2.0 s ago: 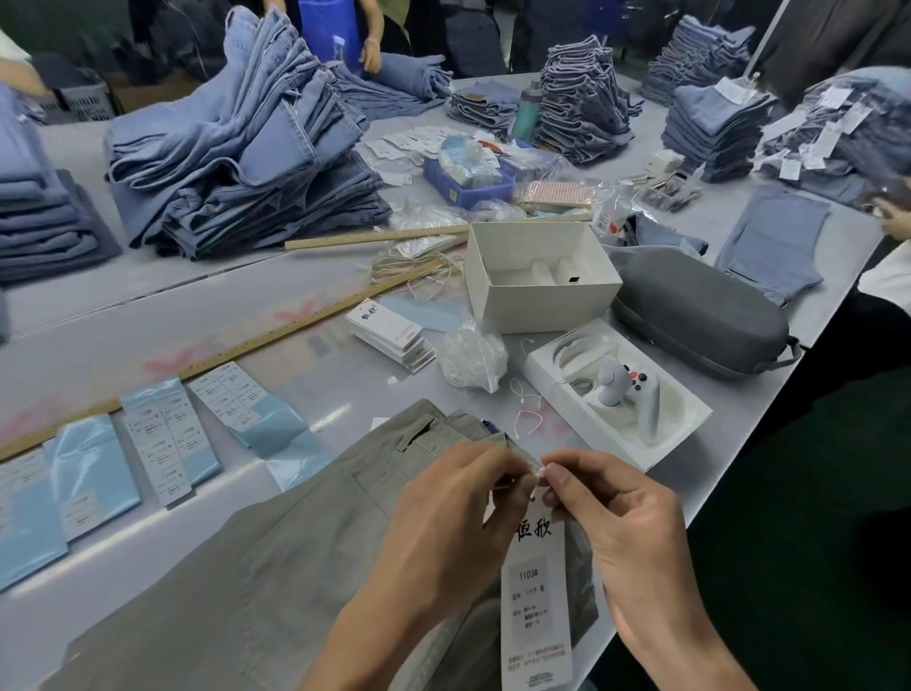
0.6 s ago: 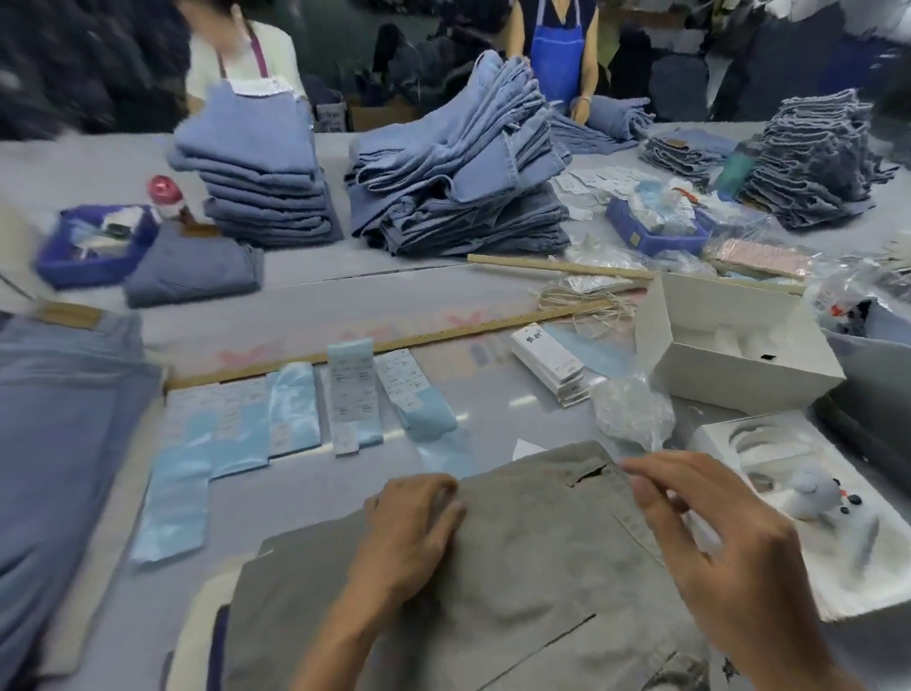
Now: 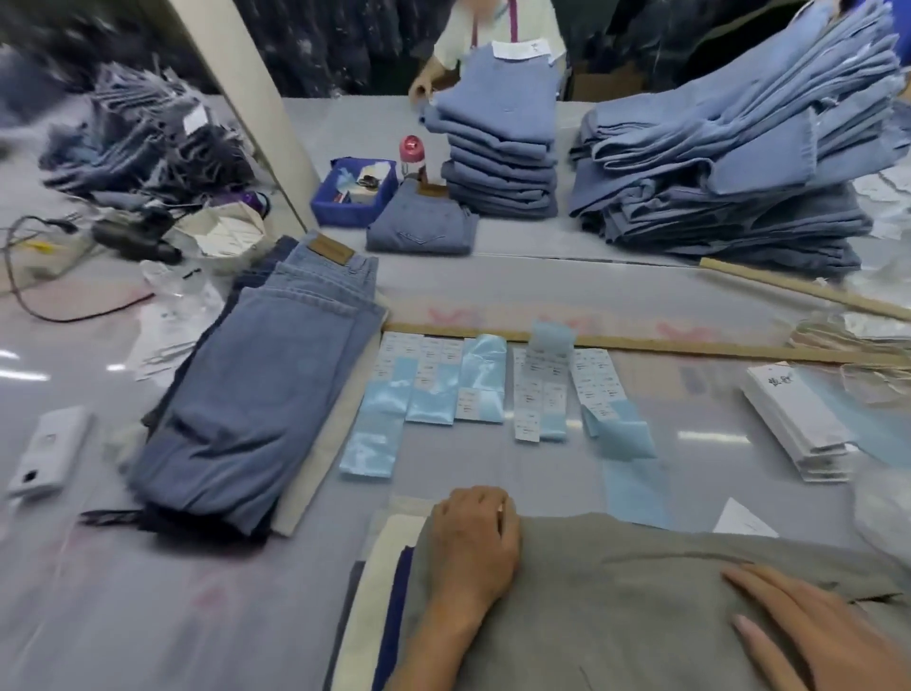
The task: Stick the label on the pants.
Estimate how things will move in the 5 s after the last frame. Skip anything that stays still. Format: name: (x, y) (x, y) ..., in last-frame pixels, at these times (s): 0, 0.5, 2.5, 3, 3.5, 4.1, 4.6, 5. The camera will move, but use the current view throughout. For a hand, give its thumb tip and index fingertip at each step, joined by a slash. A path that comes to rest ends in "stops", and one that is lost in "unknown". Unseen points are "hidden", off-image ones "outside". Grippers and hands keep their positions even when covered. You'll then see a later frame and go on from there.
light blue jeans: (263, 392) (253, 387) hidden hidden outside outside outside outside
left hand: (503, 504)/(506, 521) (207, 484)/(188, 497) unknown
right hand: (747, 609)/(724, 607) (449, 675)/(479, 658) unknown

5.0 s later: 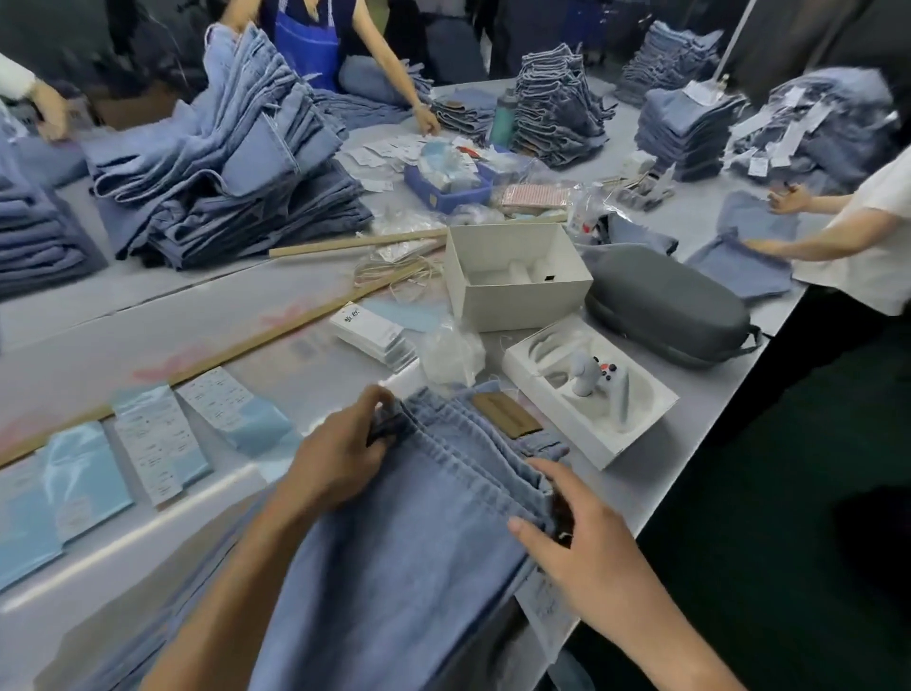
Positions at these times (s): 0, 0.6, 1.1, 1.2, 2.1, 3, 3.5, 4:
light blue jeans: (391, 549) (428, 514) (459, 501) (469, 504) (423, 546) (428, 555) (430, 549) (420, 530)
left hand: (390, 434)/(391, 409) (540, 380)/(551, 368) (448, 399)/(465, 378) (443, 392)/(464, 379) (458, 378)/(463, 374) (497, 405)/(500, 409) (490, 416)/(495, 422) (478, 336)/(483, 305)
right hand: (504, 518)/(512, 458) (549, 445)/(546, 409) (525, 476)/(515, 473) (536, 461)/(521, 447) (520, 418)/(505, 379) (531, 477)/(518, 463) (522, 458)/(515, 440) (558, 424)/(555, 450)

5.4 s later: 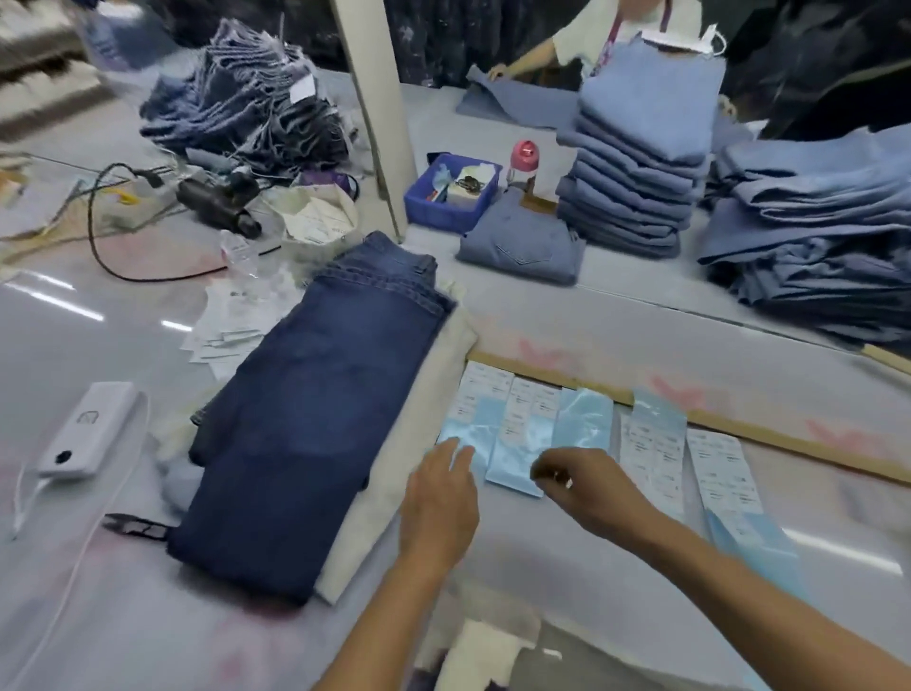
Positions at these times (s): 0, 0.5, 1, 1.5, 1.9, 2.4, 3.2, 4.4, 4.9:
white size sticker: hidden (458, 413) (458, 413) (458, 413) (458, 413) (459, 418) hidden (490, 380) outside
blue sticker backing strip: (475, 416) (475, 416) (472, 434) (475, 437) (471, 444) (473, 445) (465, 436) (482, 427) (452, 421)
left hand: (466, 472)/(470, 442) (455, 469)/(452, 447) (455, 468)/(454, 439) (457, 472)/(457, 446) (457, 472)/(455, 447) (454, 468)/(455, 458) (448, 465)/(458, 453) (456, 472)/(458, 453) (453, 476)/(460, 444)
right hand: (543, 477)/(535, 485) (467, 427)/(468, 418) (464, 425)/(467, 421) (464, 429)/(462, 419) (462, 421)/(471, 427) (471, 428)/(468, 423) (456, 429)/(468, 435) (495, 372)/(493, 376) outside

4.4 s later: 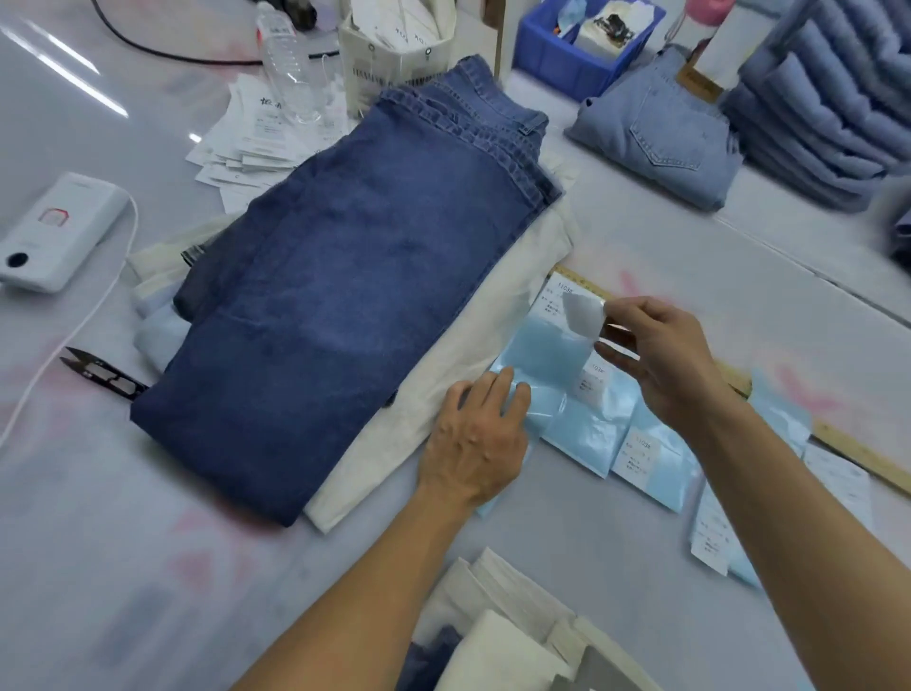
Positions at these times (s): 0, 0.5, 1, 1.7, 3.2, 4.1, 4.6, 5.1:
white size sticker: (584, 313) outside hidden hidden outside hidden hidden hidden
blue sticker backing strip: (538, 363) (489, 353) stops

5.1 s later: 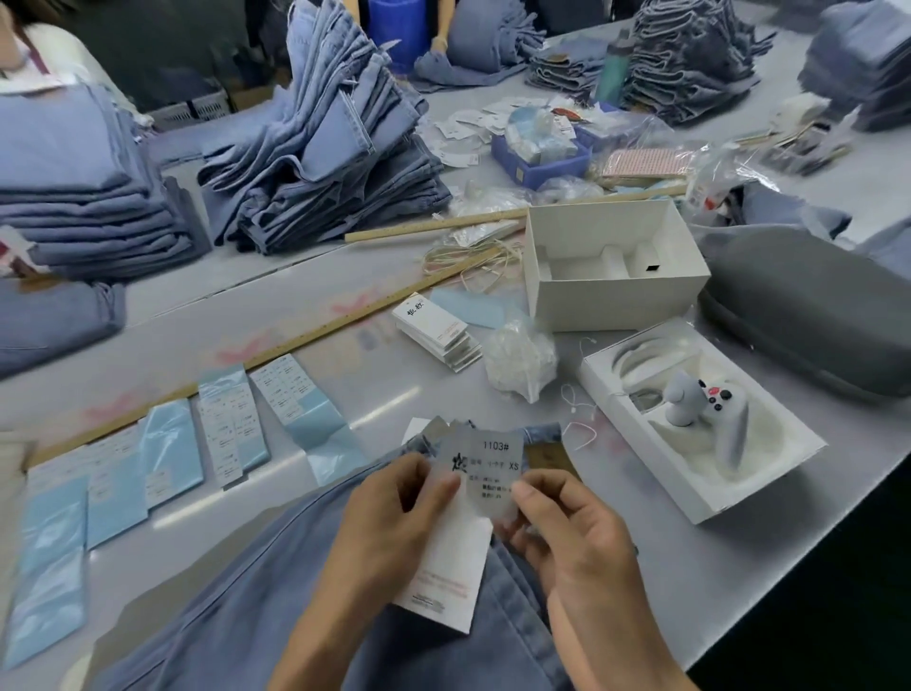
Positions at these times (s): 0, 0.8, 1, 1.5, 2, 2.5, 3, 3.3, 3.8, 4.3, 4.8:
white size sticker: (492, 472) (452, 504) (450, 507) (430, 529) (449, 534) (457, 536) (459, 528) (455, 542) hidden hidden hidden
white paper hang tag: (455, 534) (453, 509) (450, 509) (433, 538) (454, 544) (463, 546) (467, 532) (458, 553) (459, 532) (500, 463) (827, 414)
white tag string: (578, 435) (578, 435) (578, 435) (578, 435) (578, 435) (577, 434) (455, 429) (411, 462) (427, 481) (418, 405) (614, 416)
left hand: (453, 473)/(445, 498) (450, 488)/(454, 470) (455, 492)/(443, 463) (402, 460)/(410, 460) (411, 450)/(425, 453) (422, 457)/(426, 452) (390, 447)/(404, 460) (383, 472)/(405, 468) (424, 489)/(421, 470) (363, 390)/(364, 393) (601, 423)/(607, 418)
right hand: (510, 491)/(505, 490) (453, 526)/(514, 484) (447, 525)/(461, 497) (447, 557)/(441, 529) (594, 435)/(579, 429) (585, 438)/(581, 448) (465, 436)/(459, 424) (420, 470)/(420, 466) (431, 486)/(436, 478) (564, 407)/(550, 383) (616, 435)/(615, 417)

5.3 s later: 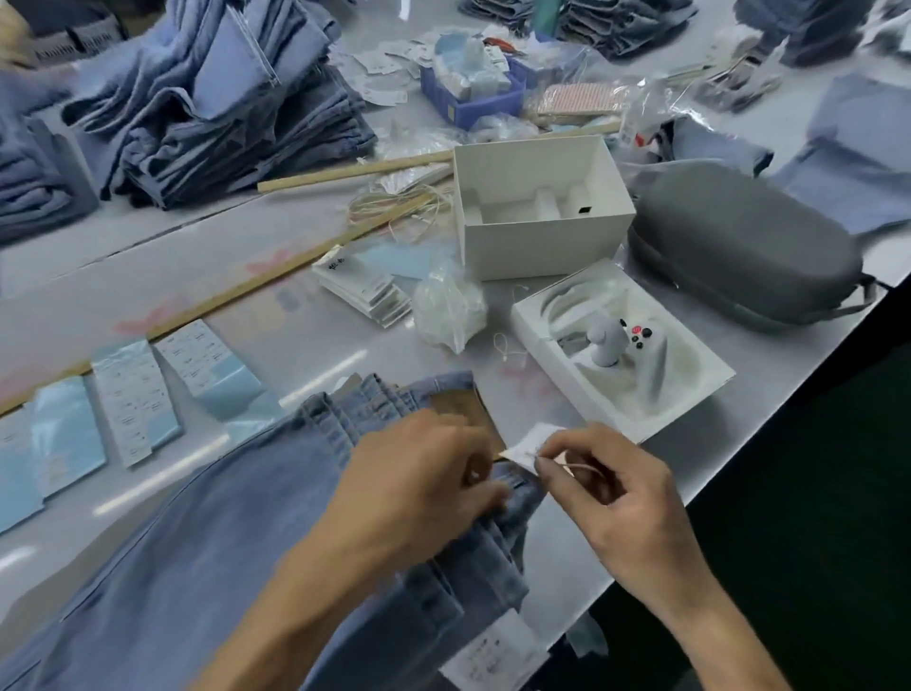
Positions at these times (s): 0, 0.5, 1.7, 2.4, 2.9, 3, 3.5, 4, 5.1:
white size sticker: hidden hidden hidden hidden hidden (537, 622) (517, 612) hidden (543, 444)
white paper hang tag: (534, 446) hidden (534, 403) (546, 463) (521, 583) (528, 607) (517, 612) (539, 569) (548, 443)
white tag string: (569, 466) (526, 475) (457, 427) (438, 448) (445, 442) (452, 446) (482, 451) (507, 492) (489, 495)
left hand: (518, 475)/(488, 466) (487, 458)/(488, 467) (373, 357)/(377, 352) (388, 384)/(399, 378) (405, 370)/(414, 363) (414, 373)/(423, 365) (471, 445)/(487, 432) (493, 483)/(496, 493) (483, 486)/(478, 504)
right hand: (533, 464)/(538, 464) (501, 487)/(505, 480) (554, 483)/(553, 453) (516, 493)/(528, 388) (506, 623)/(466, 593) (530, 570)/(471, 542) (479, 510)/(480, 503) (544, 498)/(528, 483) (510, 496)/(502, 490)

